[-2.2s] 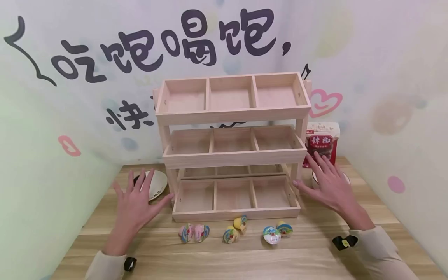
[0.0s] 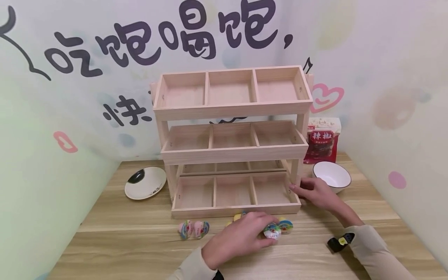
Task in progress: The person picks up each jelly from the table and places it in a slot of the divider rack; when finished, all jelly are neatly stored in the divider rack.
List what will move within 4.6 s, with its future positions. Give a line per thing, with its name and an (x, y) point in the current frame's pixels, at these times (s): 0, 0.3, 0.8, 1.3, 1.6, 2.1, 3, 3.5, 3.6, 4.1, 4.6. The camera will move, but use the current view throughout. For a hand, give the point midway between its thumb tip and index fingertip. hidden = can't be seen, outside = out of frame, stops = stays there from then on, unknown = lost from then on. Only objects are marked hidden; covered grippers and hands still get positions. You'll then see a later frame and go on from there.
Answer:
white jelly cup: (272, 231) (272, 231) (277, 233) (271, 200) (268, 188) (264, 193) stops
left hand: (277, 231) (276, 231) (281, 232) (274, 200) (270, 190) (265, 196) (263, 197) (264, 195) (264, 195) (280, 208) (287, 230)

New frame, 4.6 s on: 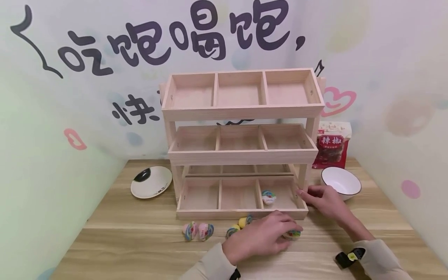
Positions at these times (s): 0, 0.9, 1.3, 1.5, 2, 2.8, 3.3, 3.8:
pale yellow jelly cup: (293, 232) (290, 234) (287, 233) (287, 233) (287, 218) (284, 194) stops
left hand: (294, 236) (295, 236) (290, 234) (289, 234) (291, 221) (287, 198) stops

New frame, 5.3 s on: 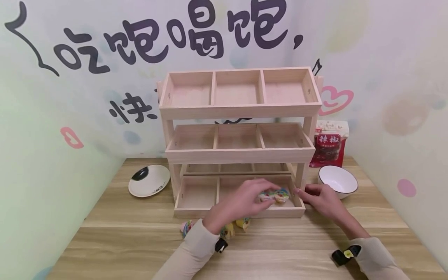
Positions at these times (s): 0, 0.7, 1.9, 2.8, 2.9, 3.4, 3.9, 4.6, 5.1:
orange jelly cup: (243, 222) (242, 220) (247, 228) (250, 226) (250, 220) (248, 198) stops
left hand: (276, 196) (251, 219) (248, 237) (254, 227) (255, 222) (253, 198) (253, 197) (252, 193) (253, 192)

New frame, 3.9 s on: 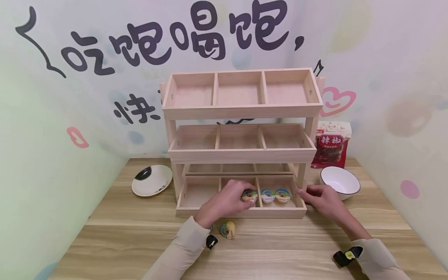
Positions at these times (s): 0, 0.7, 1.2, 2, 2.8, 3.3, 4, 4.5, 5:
orange jelly cup: (227, 229) (227, 229) (227, 229) (227, 229) (229, 230) (226, 232) (233, 234) (235, 231) (237, 212)
left hand: (255, 197) (254, 193) (254, 192) (237, 210) (232, 230) (234, 238) (239, 239) (241, 234) (241, 213)

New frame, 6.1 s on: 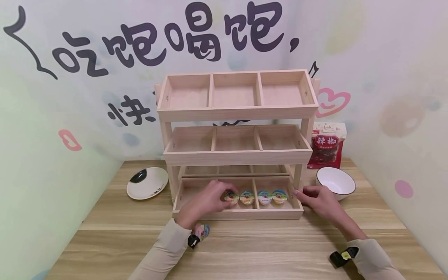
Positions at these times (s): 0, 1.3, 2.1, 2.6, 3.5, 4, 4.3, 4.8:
pink jelly cup: (202, 231) (202, 231) (202, 231) (207, 234) (215, 233) (216, 233) (214, 234) (211, 223)
left hand: (235, 200) (233, 199) (208, 222) (210, 232) (217, 233) (218, 235) (217, 236) (215, 225)

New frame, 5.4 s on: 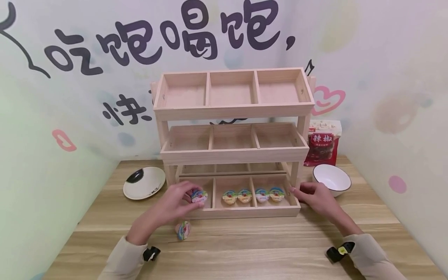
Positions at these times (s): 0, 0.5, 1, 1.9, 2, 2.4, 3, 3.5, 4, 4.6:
pink jelly cup: (183, 230) (183, 230) (183, 230) (183, 230) (183, 230) (183, 230) (192, 228) (195, 228) (197, 228) (199, 220)
left hand: (203, 198) (206, 197) (207, 198) (198, 195) (197, 199) (189, 220) (193, 224) (203, 231) (204, 230) (204, 221)

